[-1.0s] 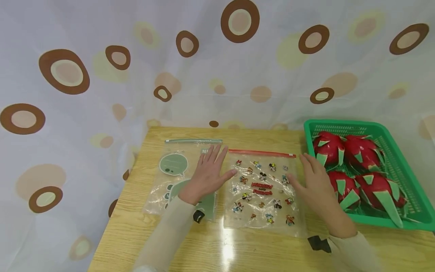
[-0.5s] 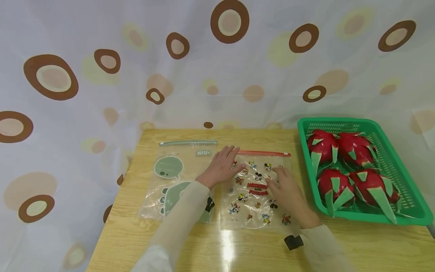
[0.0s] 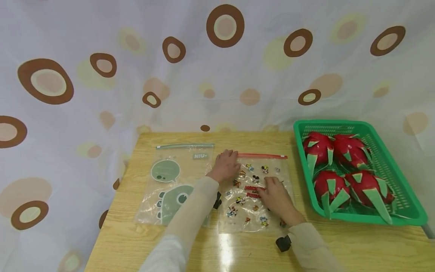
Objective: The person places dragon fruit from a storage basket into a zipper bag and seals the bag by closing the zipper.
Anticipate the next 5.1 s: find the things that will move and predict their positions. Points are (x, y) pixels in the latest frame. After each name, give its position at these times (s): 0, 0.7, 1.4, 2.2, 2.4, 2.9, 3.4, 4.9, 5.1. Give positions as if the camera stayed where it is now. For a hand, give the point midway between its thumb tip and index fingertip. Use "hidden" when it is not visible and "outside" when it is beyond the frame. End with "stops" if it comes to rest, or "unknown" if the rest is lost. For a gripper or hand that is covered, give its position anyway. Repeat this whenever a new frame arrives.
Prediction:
clear cartoon bag with red zipper: (255, 193) (260, 199) (261, 200) (260, 200) (260, 199) (260, 193) (264, 182) (259, 194) (260, 195)
left hand: (243, 156) (239, 161) (243, 165) (244, 166) (246, 168) (254, 172) (257, 176) (250, 177) (250, 178)
right hand: (266, 181) (267, 186) (266, 186) (259, 178) (257, 174) (257, 164) (256, 163) (253, 182) (254, 184)

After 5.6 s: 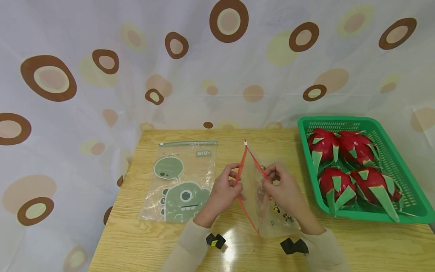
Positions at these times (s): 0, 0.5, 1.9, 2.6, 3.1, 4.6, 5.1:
clear cartoon bag with red zipper: (262, 193) (265, 189) (258, 177) (258, 177) (255, 181) (255, 186) (257, 188)
left hand: (246, 173) (238, 171) (231, 166) (237, 165) (237, 165) (238, 169) (238, 169)
right hand: (267, 177) (283, 170) (288, 168) (284, 170) (299, 165) (338, 177) (335, 176)

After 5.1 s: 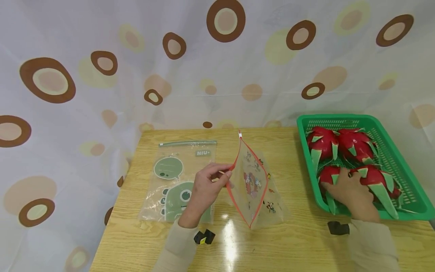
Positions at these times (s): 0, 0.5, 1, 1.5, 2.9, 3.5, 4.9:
red dragon fruit: (332, 182) (332, 182) (333, 180) (334, 178) (334, 163) (329, 161) (289, 164)
right hand: (335, 174) (334, 173) (337, 171) (339, 169) (344, 156) (340, 152) (299, 153)

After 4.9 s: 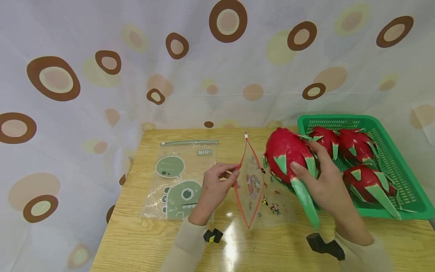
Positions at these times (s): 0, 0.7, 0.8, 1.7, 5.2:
clear cartoon bag with red zipper: (258, 187) (261, 205) (261, 207) (256, 199) (277, 179)
red dragon fruit: (290, 159) (262, 168) (260, 170) (266, 181) (265, 167)
left hand: (244, 168) (246, 170) (245, 171) (246, 166) (278, 185)
right hand: (299, 152) (272, 159) (270, 161) (272, 171) (274, 178)

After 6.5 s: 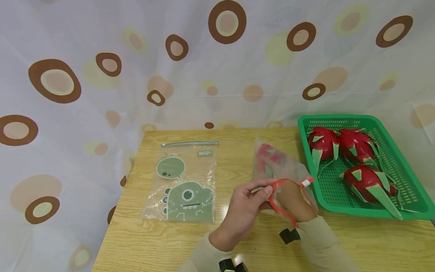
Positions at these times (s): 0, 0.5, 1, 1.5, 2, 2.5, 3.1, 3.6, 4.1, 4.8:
clear cartoon bag with red zipper: (282, 179) (275, 189) (273, 184) (277, 182) (275, 184) (276, 184) (278, 184) (278, 183) (278, 186) (281, 187)
left hand: (278, 184) (265, 171) (256, 164) (253, 163) (251, 167) (247, 165) (248, 165) (248, 165) (247, 165) (251, 167)

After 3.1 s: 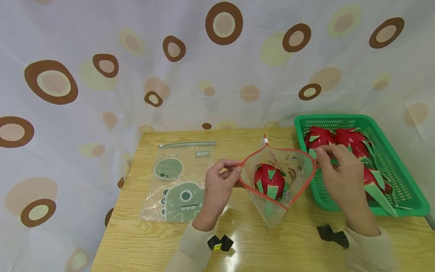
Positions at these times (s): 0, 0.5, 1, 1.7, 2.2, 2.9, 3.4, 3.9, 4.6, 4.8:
red dragon fruit: (374, 184) (374, 184) (374, 184) (360, 178) (359, 179) (357, 179) (350, 178) (348, 173) (346, 168) (345, 165)
right hand: (318, 150) (343, 157) (357, 166) (357, 174) (353, 176) (352, 177) (345, 174) (344, 171) (343, 163) (343, 162)

